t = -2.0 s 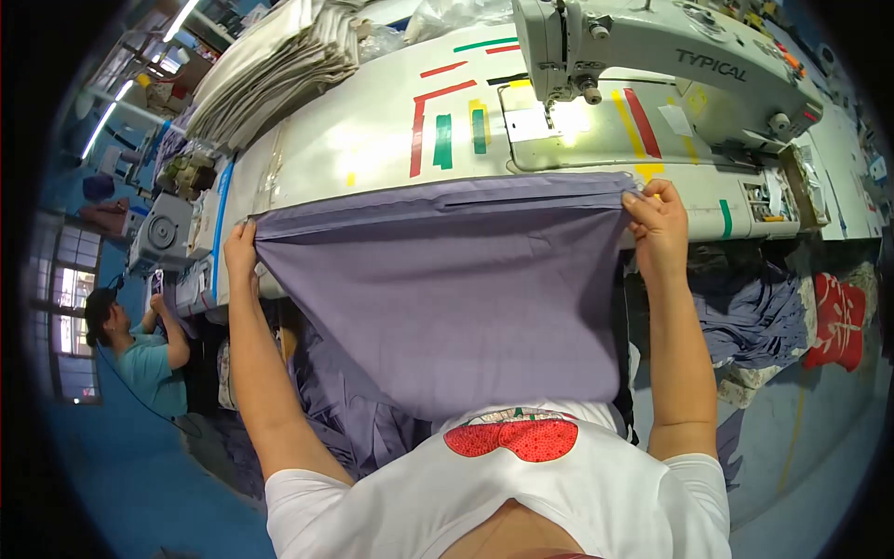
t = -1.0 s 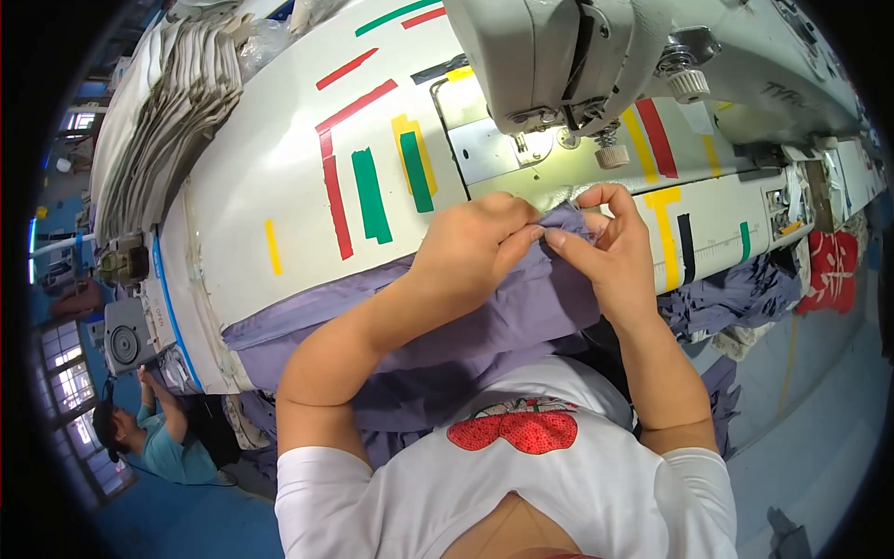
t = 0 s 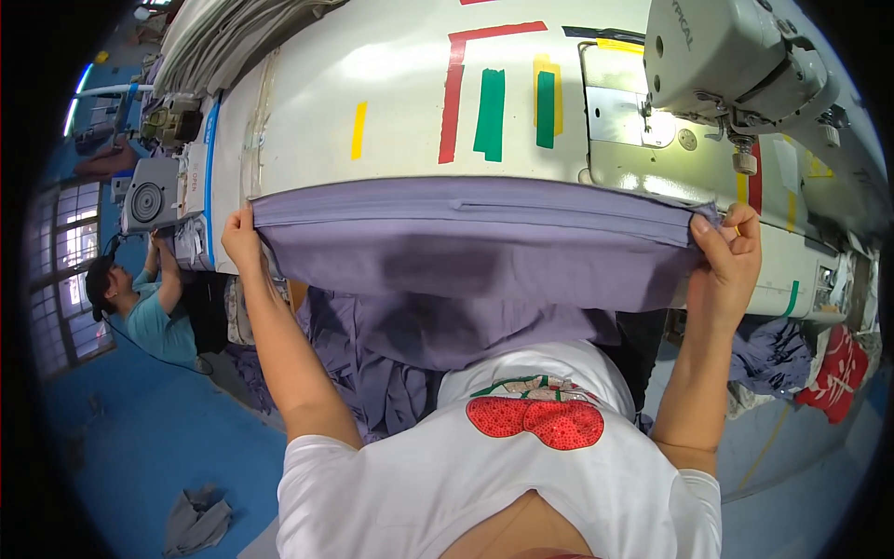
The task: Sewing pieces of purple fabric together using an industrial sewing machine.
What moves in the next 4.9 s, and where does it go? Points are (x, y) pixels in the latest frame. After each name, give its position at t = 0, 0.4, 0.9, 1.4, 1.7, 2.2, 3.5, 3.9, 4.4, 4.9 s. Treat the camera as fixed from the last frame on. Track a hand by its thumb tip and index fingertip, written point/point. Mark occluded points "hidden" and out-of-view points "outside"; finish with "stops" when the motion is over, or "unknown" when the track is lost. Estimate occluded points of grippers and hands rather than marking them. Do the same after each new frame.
purple fabric piece with zipper: (468, 268) (467, 267) (458, 268) (497, 283) (514, 279) (531, 276) (520, 241) (507, 273) (506, 265) (513, 237)
left hand: (251, 203)/(256, 214) (254, 197)/(253, 205) (252, 195)/(250, 204) (607, 218)/(621, 184) (615, 226)/(619, 210) (625, 223)/(634, 198) (603, 156)/(581, 156) (622, 225)/(650, 175) (618, 221)/(652, 169) (618, 195)/(641, 152)
right hand: (688, 216)/(716, 209) (647, 219)/(682, 214) (633, 217)/(673, 212) (638, 214)/(676, 214) (645, 232)/(682, 224) (649, 231)/(683, 222) (650, 171)/(659, 162) (664, 171)/(673, 177) (664, 173)/(665, 152) (659, 157)/(661, 146)

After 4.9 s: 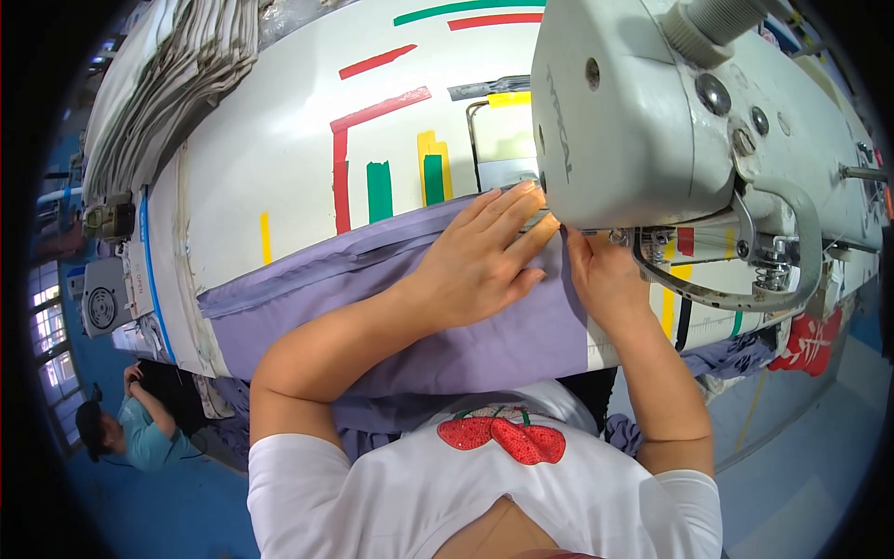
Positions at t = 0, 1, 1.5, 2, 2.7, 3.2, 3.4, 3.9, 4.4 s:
purple fabric piece with zipper: (426, 342) (432, 342) (431, 332) (423, 336) (409, 327) (414, 315) (399, 304) (409, 313) (417, 310)
left hand: (529, 274)/(549, 225) (531, 272)/(553, 220) (531, 267)/(545, 219) (508, 253)/(519, 202) (235, 332)/(223, 323) (224, 324)/(219, 322) (203, 321)/(193, 324) (165, 273)/(168, 279) (211, 254)/(205, 265)
right hand: (571, 223)/(573, 209) (591, 227)/(593, 218) (576, 239)/(572, 221) (581, 246)/(585, 223) (546, 390)/(562, 391) (538, 374)/(542, 359) (536, 368)/(535, 348) (556, 476)/(554, 464) (531, 434)/(531, 429)

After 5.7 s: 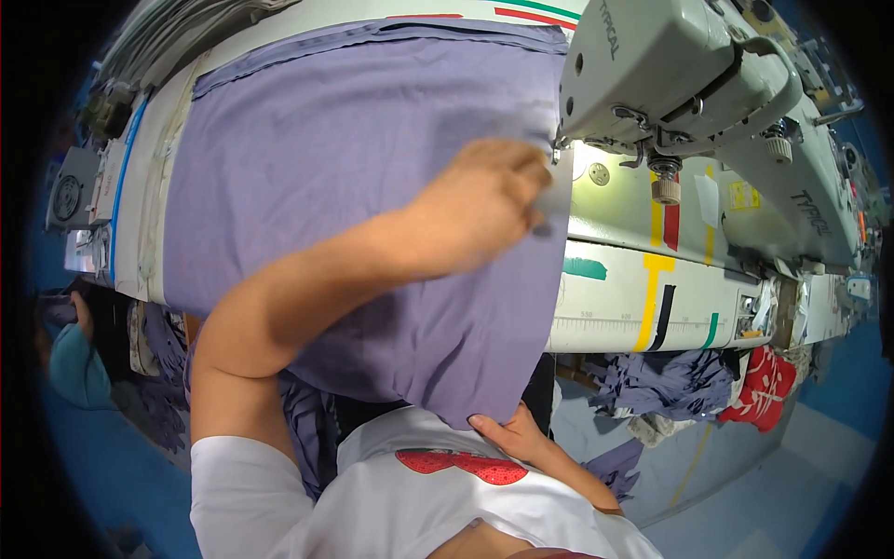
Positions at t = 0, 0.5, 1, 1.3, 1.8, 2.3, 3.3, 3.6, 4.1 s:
purple fabric piece with zipper: (366, 203) (370, 209) (391, 197) (357, 208) (365, 199) (337, 243) (383, 246) (387, 236) (397, 231)
left hand: (518, 218)/(541, 174) (530, 248)/(560, 184) (521, 254)/(546, 181) (520, 261)/(547, 174) (525, 290)/(550, 200) (477, 325)/(496, 249) (545, 202)/(540, 128) (555, 192)/(540, 127) (558, 201)/(537, 134)
right hand: (473, 418)/(468, 412) (811, 274)/(827, 261) (872, 268)/(867, 262) (859, 273)/(855, 268) (851, 275)/(843, 270) (851, 293)/(850, 287) (496, 398)/(508, 337) (500, 381)/(515, 321) (496, 384)/(506, 331)

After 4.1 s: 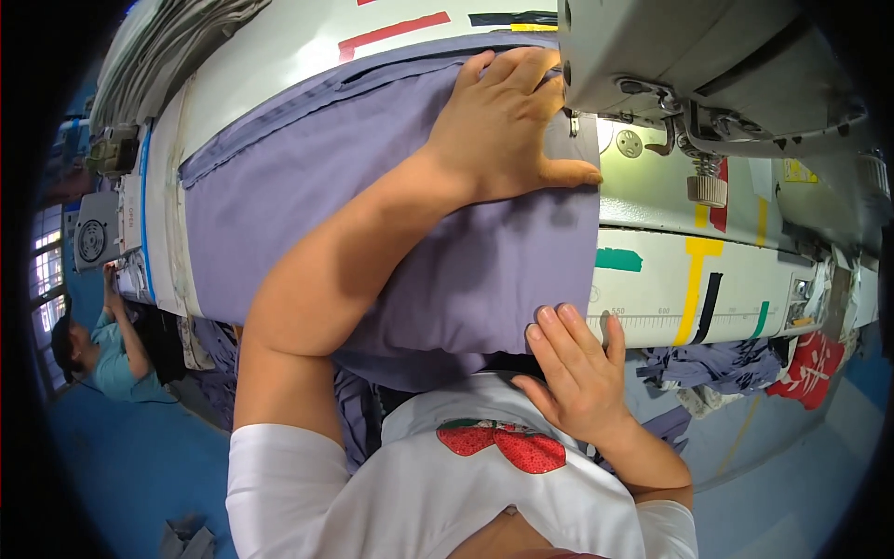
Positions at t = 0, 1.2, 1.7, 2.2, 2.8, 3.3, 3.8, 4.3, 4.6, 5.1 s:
purple fabric piece with zipper: (405, 231) (375, 225) (363, 212) (385, 195) (359, 206) (377, 216) (392, 188) stops
small white label: hidden hidden hidden hidden hidden (572, 187) (577, 165) (577, 150) stops
left hand: (584, 177)/(553, 99) (600, 168)/(581, 78) (603, 160)/(585, 67) (552, 191)/(554, 133) (752, 145)/(739, 133) (547, 187)/(567, 177) (530, 178)/(546, 162) (541, 155)/(542, 147) stops
right hand: (524, 379)/(531, 328) (530, 366)/(549, 325) (540, 367)/(565, 330) (530, 355)/(548, 321) (524, 353)/(516, 323) (540, 350)/(526, 319) (543, 351)/(532, 327) stops

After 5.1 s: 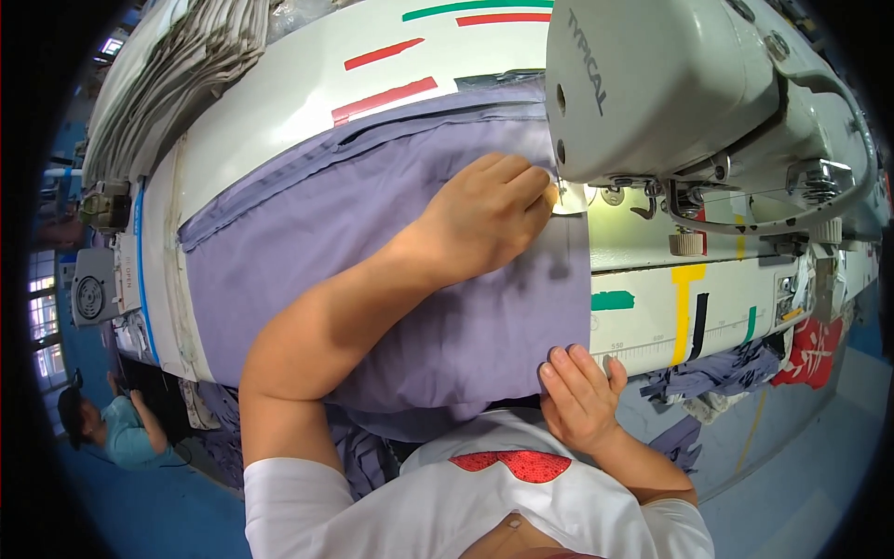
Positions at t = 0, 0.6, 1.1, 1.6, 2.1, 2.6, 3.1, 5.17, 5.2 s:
purple fabric piece with zipper: (391, 252) (396, 246) (393, 258) (400, 266) (407, 273) (397, 268) (400, 235) (401, 299) (399, 306)
small white label: (567, 197) (549, 178) (533, 162) (529, 149) (539, 126) (516, 122) (516, 61) hidden hidden
left hand: (533, 209)/(537, 199) (538, 169)/(535, 167) (473, 218)/(471, 159) (518, 95)/(502, 65) (542, 68)/(535, 53) (231, 288)/(220, 298) (236, 213)/(224, 220) (499, 415)/(518, 401) (515, 420)/(536, 414)
right hand: (555, 386)/(542, 365) (529, 394)/(553, 341) (528, 389)/(550, 335) (550, 384)/(567, 353) (537, 429)/(532, 422) (534, 439)/(524, 432) (528, 437)/(519, 430) (543, 424)/(534, 415) (541, 428)/(533, 418)

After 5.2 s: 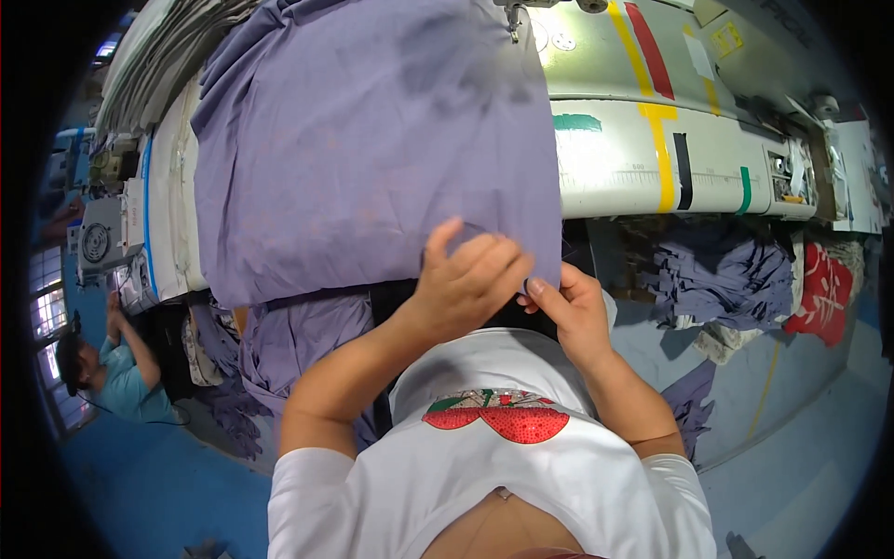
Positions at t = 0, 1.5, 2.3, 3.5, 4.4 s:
purple fabric piece with zipper: (380, 147) (399, 27) (371, 20) (374, 2) (325, 41)
left hand: (502, 280)/(521, 260) outside (483, 157)/(516, 89) (474, 114)/(502, 56) (452, 62)/(453, 58)
right hand: (530, 286)/(522, 279) (560, 128)/(546, 111) (542, 116)/(541, 88) (544, 88)/(553, 58) (580, 62)/(584, 51)

